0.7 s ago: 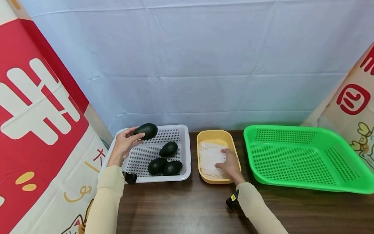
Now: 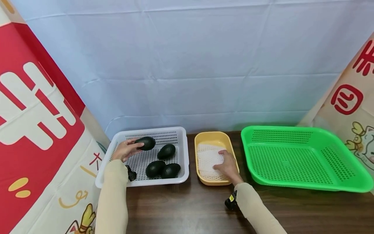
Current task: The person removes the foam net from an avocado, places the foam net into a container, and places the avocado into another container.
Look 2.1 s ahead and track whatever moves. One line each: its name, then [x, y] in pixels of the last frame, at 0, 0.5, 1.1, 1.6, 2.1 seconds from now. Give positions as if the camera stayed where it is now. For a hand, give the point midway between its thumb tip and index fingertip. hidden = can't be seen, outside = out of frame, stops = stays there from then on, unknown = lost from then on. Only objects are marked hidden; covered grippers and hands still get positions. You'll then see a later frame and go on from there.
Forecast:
dark green avocado: [145, 144] [149, 150] stops
left hand: [145, 141] [149, 147] [152, 150] stops

